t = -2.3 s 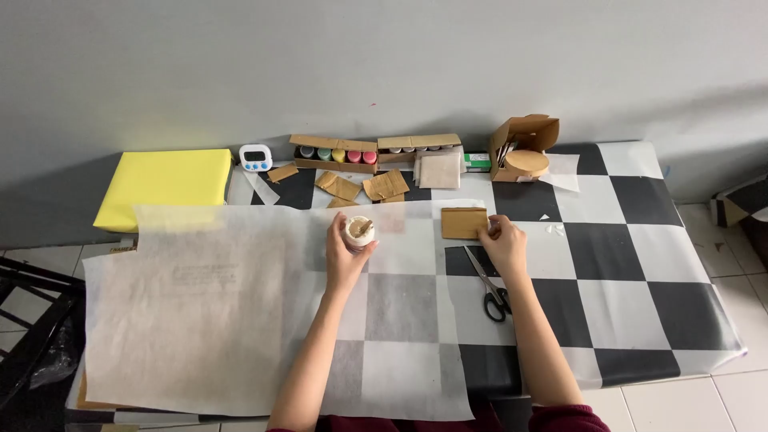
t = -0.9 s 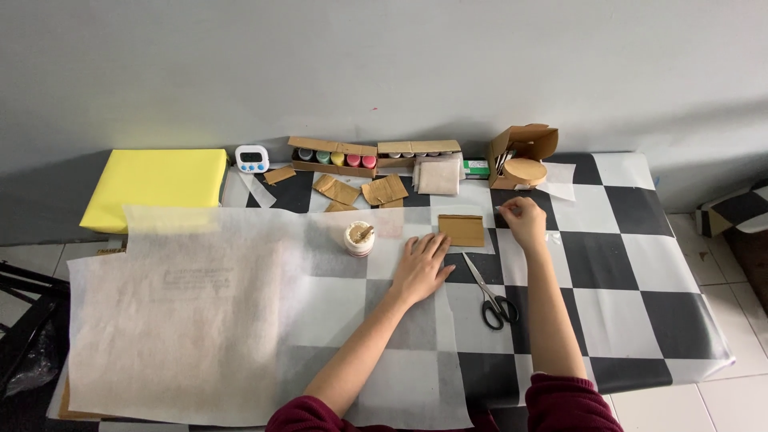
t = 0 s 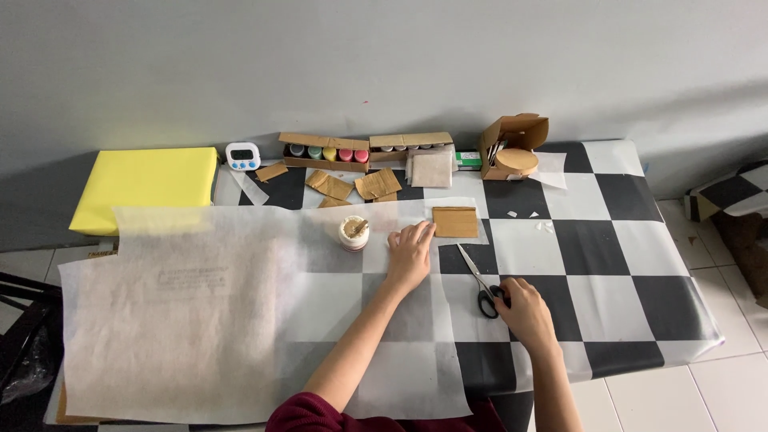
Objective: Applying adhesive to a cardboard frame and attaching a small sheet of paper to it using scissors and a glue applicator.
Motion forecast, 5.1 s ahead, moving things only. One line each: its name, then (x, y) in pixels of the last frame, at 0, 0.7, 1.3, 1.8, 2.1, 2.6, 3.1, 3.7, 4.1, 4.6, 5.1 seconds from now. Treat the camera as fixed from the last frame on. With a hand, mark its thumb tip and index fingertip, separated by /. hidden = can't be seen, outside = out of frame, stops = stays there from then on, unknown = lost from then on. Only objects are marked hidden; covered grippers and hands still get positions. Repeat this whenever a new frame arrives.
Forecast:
black-handled scissors: (482, 286) (480, 287) (477, 289) (462, 279) (454, 276) (445, 265) (443, 262) stops
right hand: (497, 304)/(501, 292) (494, 311)/(490, 294) (486, 315)/(478, 295) (468, 282)/(461, 294) (451, 277)/(449, 291) (441, 267)/(444, 285) (440, 264)/(439, 279) (439, 266)/(437, 277) stops

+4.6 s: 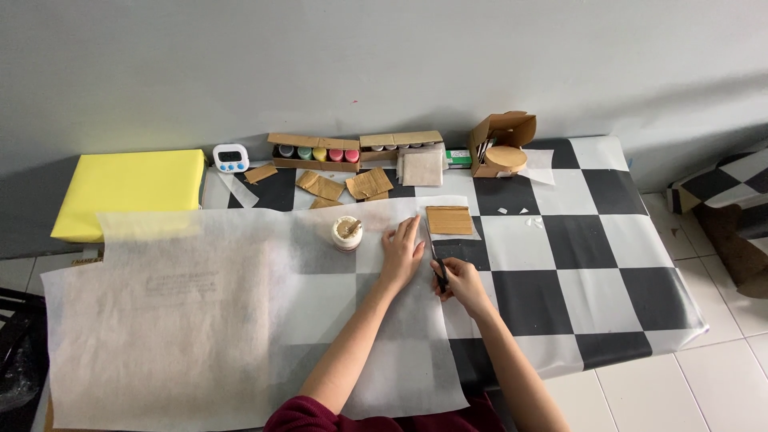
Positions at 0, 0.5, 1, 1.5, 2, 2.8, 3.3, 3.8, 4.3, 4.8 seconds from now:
black-handled scissors: (434, 257) (433, 255) (433, 250) (432, 248) (432, 245) (432, 243) (432, 239) (432, 237) stops
right hand: (430, 263)/(431, 271) (429, 260)/(430, 268) (428, 256)/(430, 263) (428, 251)/(429, 261) (428, 248)/(429, 258) (428, 246)/(430, 253) (428, 243)/(431, 249) (427, 239)/(429, 247) (427, 237)/(429, 243) (426, 235)/(430, 240)

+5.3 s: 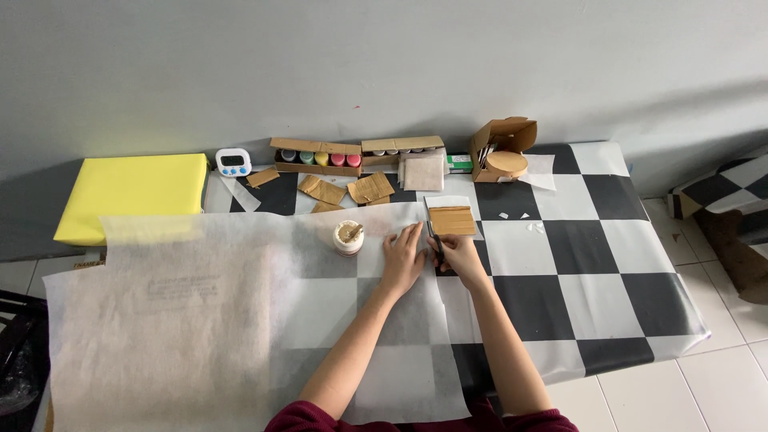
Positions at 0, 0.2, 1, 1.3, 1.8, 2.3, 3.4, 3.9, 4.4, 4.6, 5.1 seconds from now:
black-handled scissors: (433, 236) (444, 239) (507, 247) (504, 247) (503, 255) stops
rectangular brown cardboard piece: (452, 221) (452, 221) (452, 221) (452, 221) (451, 223) (454, 223) (417, 255) (419, 254) (419, 258) (419, 258) (414, 262)
small white paper sheet: (449, 202) (449, 202) (449, 202) (449, 202) (446, 202) (454, 200) (418, 232) (417, 231) (418, 231) (418, 231) (415, 238)
left hand: (423, 251)/(423, 222) (424, 250)/(423, 222) (434, 256)/(438, 234) (434, 256)/(438, 235) (432, 256)/(437, 237) (430, 251)/(434, 232) (407, 248)/(402, 251) (405, 248)/(398, 241) (403, 246)/(395, 238) (403, 248)/(395, 236) (400, 257)/(400, 237)
right hand: (428, 240)/(431, 242) (438, 254)/(442, 247) (509, 268)/(517, 261) (510, 268)/(516, 258) (470, 224)/(473, 200) (466, 212)/(468, 207) (431, 243)/(432, 241) stops

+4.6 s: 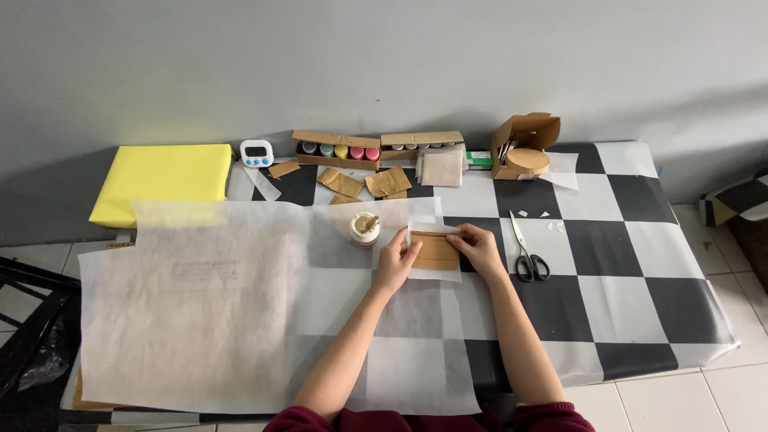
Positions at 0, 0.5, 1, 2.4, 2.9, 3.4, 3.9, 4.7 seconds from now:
rectangular brown cardboard piece: (434, 251) (430, 253) (429, 255) (418, 248) stops
glue applicator stick: (372, 222) (372, 222) (372, 222) (377, 232) (377, 233) (383, 236) (393, 235) (448, 225)
left hand: (419, 243)/(411, 231) (416, 252)/(416, 232) (415, 256)/(413, 239) (384, 244)/(364, 218) (381, 242)/(362, 218) (382, 243)/(362, 218) (383, 242)/(361, 218) (382, 236)/(333, 210)
right hand: (448, 238)/(448, 235) (444, 239)/(446, 233) (443, 239)/(451, 219) (382, 233)/(382, 236) (386, 233)/(387, 238) (388, 234)/(391, 235) (408, 235)/(410, 239) (477, 230)/(472, 229)

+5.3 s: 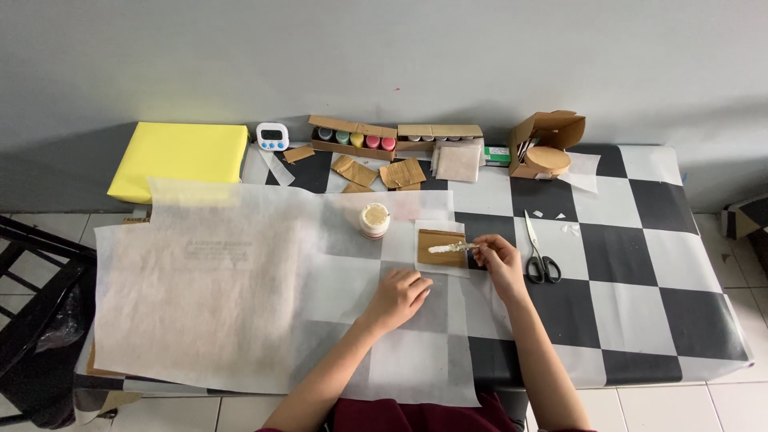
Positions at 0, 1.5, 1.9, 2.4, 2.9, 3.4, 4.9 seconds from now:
glue applicator stick: (455, 247) (456, 263) (467, 261) (455, 262) (454, 262) (473, 265) (458, 261)
left hand: (426, 290)/(429, 285) (404, 260)/(424, 227) stops
right hand: (482, 247)/(474, 243) (489, 268)/(480, 260) (496, 268)/(488, 259) (490, 269)/(482, 262) (484, 270)/(476, 263) (503, 275)/(495, 268) (487, 267)/(479, 262)

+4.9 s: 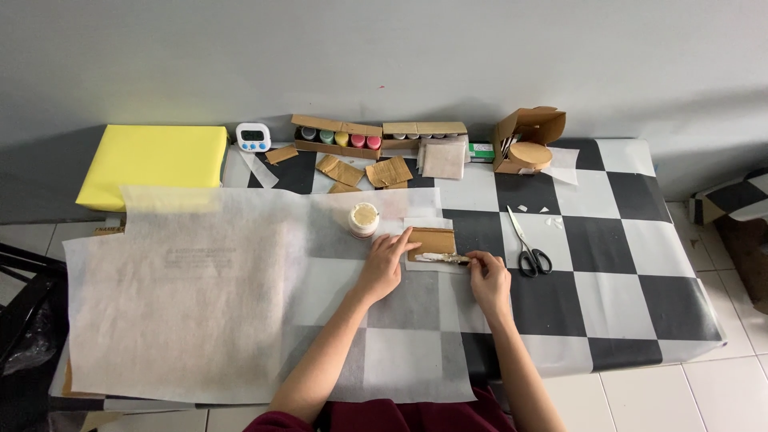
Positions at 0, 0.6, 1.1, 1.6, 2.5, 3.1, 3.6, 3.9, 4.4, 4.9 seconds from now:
glue applicator stick: (446, 258) (449, 261) (473, 260) (440, 257) (456, 258) (461, 261) (455, 258) (470, 259) (438, 254) (435, 257)
right hand: (476, 262)/(468, 257) (478, 266)/(469, 260) (503, 268)/(494, 261) (468, 260)/(459, 255) (486, 266)/(478, 260) (492, 268)/(483, 262) (486, 262)/(477, 256) (500, 266)/(490, 260) (466, 255)/(454, 254) (460, 258)/(450, 258)

